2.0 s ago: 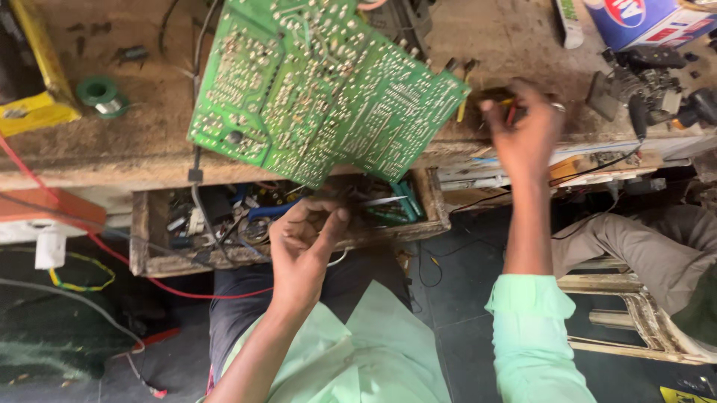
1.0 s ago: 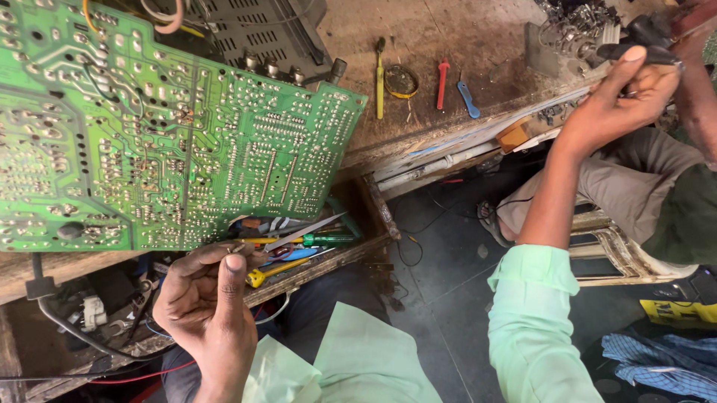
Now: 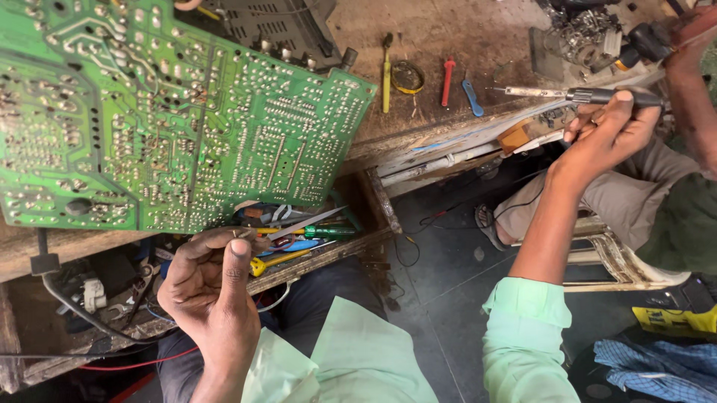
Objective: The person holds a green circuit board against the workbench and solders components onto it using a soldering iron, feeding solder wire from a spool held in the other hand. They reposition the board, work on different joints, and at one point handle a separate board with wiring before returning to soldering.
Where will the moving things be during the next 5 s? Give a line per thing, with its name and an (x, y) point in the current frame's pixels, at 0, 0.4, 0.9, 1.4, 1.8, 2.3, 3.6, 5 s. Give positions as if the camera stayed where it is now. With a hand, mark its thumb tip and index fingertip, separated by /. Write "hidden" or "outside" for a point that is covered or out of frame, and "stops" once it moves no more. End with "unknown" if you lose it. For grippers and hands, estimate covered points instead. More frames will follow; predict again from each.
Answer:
black-handled soldering iron: (583, 95) (575, 93) (573, 99) (580, 96) (561, 87) (597, 100) (469, 132) (285, 154)
left hand: (238, 243)/(234, 239) (240, 243)/(236, 240) (240, 243)/(236, 240) (241, 240)/(230, 233) (232, 211)/(220, 210) (197, 195)/(183, 195) (175, 189)/(180, 192) (165, 193)/(164, 192)
right hand: (630, 97)/(618, 105) (621, 100)/(609, 101) (618, 109)/(612, 106) (624, 106)/(624, 104) (616, 122)/(601, 119) (638, 116)/(615, 121) (554, 143)/(560, 106) (361, 151)/(380, 100)

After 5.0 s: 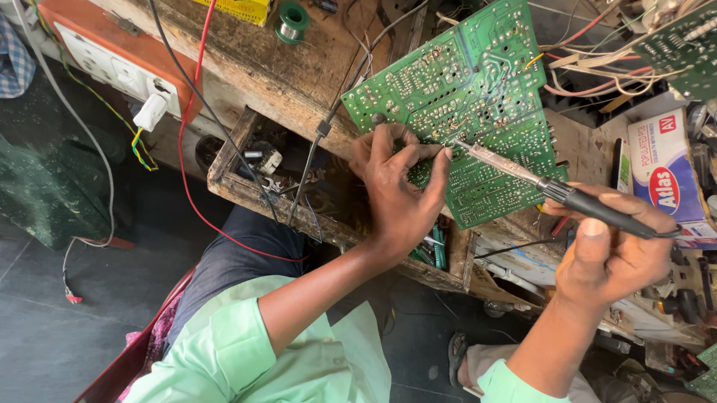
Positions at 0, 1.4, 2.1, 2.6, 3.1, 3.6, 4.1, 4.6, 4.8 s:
black-handled soldering iron: (557, 191) (572, 200) (589, 234) (593, 244) (589, 231) (589, 235) (591, 237) (587, 227) (587, 227)
left hand: (448, 156)/(438, 154) (448, 156)/(437, 154) (450, 157)/(439, 156) (445, 161)/(438, 153) (448, 156)/(438, 155) (446, 153)/(436, 154) (447, 153)/(437, 134) (447, 155)/(437, 150) (445, 155)/(438, 148)
right hand: (594, 220)/(612, 205) (610, 235)/(631, 220) (628, 277)/(651, 259) (634, 289)/(657, 270) (626, 273)/(645, 256) (627, 275)/(650, 258) (628, 276)/(646, 261) (627, 266)/(648, 251) (628, 266)/(648, 249)

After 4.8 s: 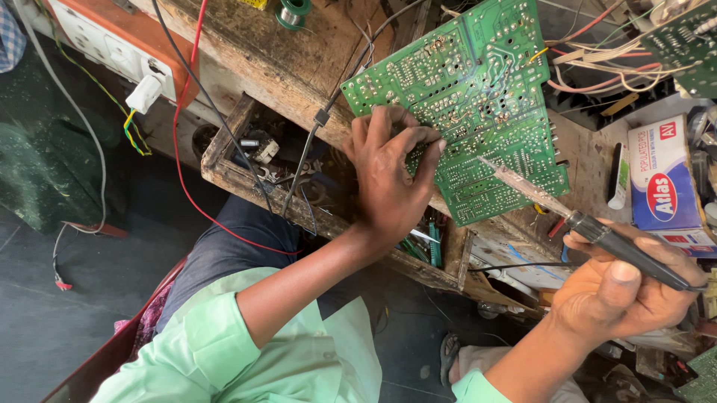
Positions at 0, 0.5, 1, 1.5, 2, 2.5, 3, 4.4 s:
black-handled soldering iron: (584, 225) (575, 212) (563, 197) (556, 192) (553, 186) (563, 192) (573, 199) (606, 255)
right hand: (623, 265)/(644, 248) (614, 253)/(634, 237) (602, 233)/(626, 218) (594, 228)/(615, 209) (591, 220)/(612, 202) (600, 228)/(627, 208) (612, 238)/(639, 217) (639, 301)/(659, 283)

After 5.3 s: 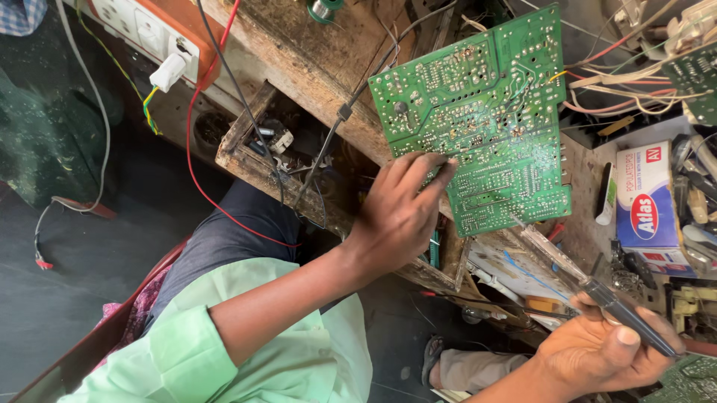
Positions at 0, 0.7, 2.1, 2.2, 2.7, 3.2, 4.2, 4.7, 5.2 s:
left hand: (432, 196)/(453, 158) (428, 204)/(450, 158) (426, 203)/(458, 151) (426, 203)/(460, 152) (428, 204)/(459, 155) (425, 204)/(453, 152) (424, 202)/(453, 146) (427, 202)/(453, 151) (454, 170)/(450, 157)

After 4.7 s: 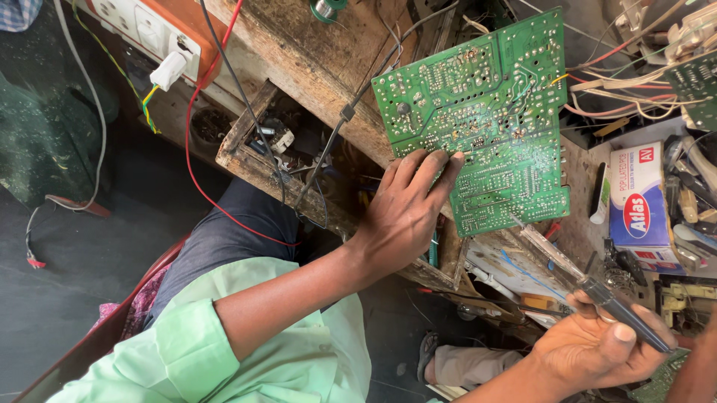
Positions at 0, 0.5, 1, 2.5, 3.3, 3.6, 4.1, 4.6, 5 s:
black-handled soldering iron: (595, 291) (595, 286) (587, 266) (558, 206) (557, 210) (558, 212) (567, 221) (559, 217) (558, 215)
left hand: (430, 204)/(457, 154) (458, 173)/(454, 160) (462, 158)/(460, 153) (451, 165)/(466, 148) (444, 164)/(460, 152) (442, 172)/(458, 154) (451, 173)/(467, 145) (458, 168)/(468, 143) (457, 163)/(466, 144)
right hand: (621, 328)/(627, 313) (624, 323)/(629, 311) (618, 300)/(627, 289) (592, 240)/(606, 230) (591, 242)/(603, 233) (594, 246)/(610, 236) (599, 256)/(611, 245) (594, 249)/(604, 240) (592, 246)/(604, 237)

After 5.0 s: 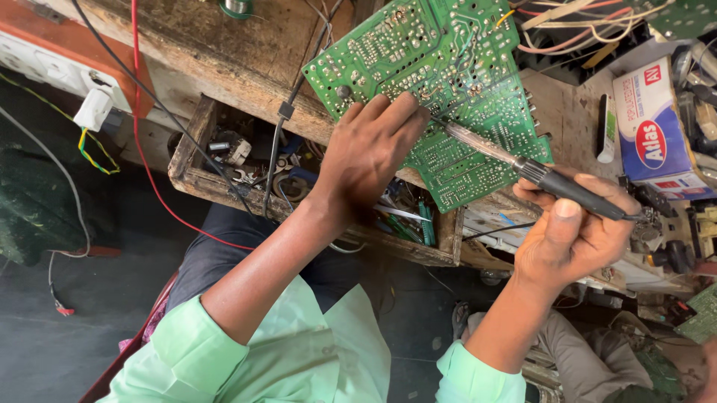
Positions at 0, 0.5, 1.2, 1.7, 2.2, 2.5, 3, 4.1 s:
black-handled soldering iron: (531, 170) (522, 174) (536, 176) (551, 190) (562, 198) (560, 199) (560, 201) (570, 205)
left hand: (409, 137)/(416, 113) (410, 135)/(417, 110) (411, 135)/(416, 112) (410, 135)/(416, 114) (413, 127)/(413, 109) (413, 128)/(407, 114) (417, 127)/(411, 118) (415, 120)/(411, 118)
right hand: (571, 198)/(587, 184) (560, 211)/(580, 193) (575, 206)/(592, 194) (591, 224)/(602, 211) (596, 237)/(611, 220) (594, 238)/(611, 221) (597, 241)/(612, 223) (607, 248)/(620, 229)

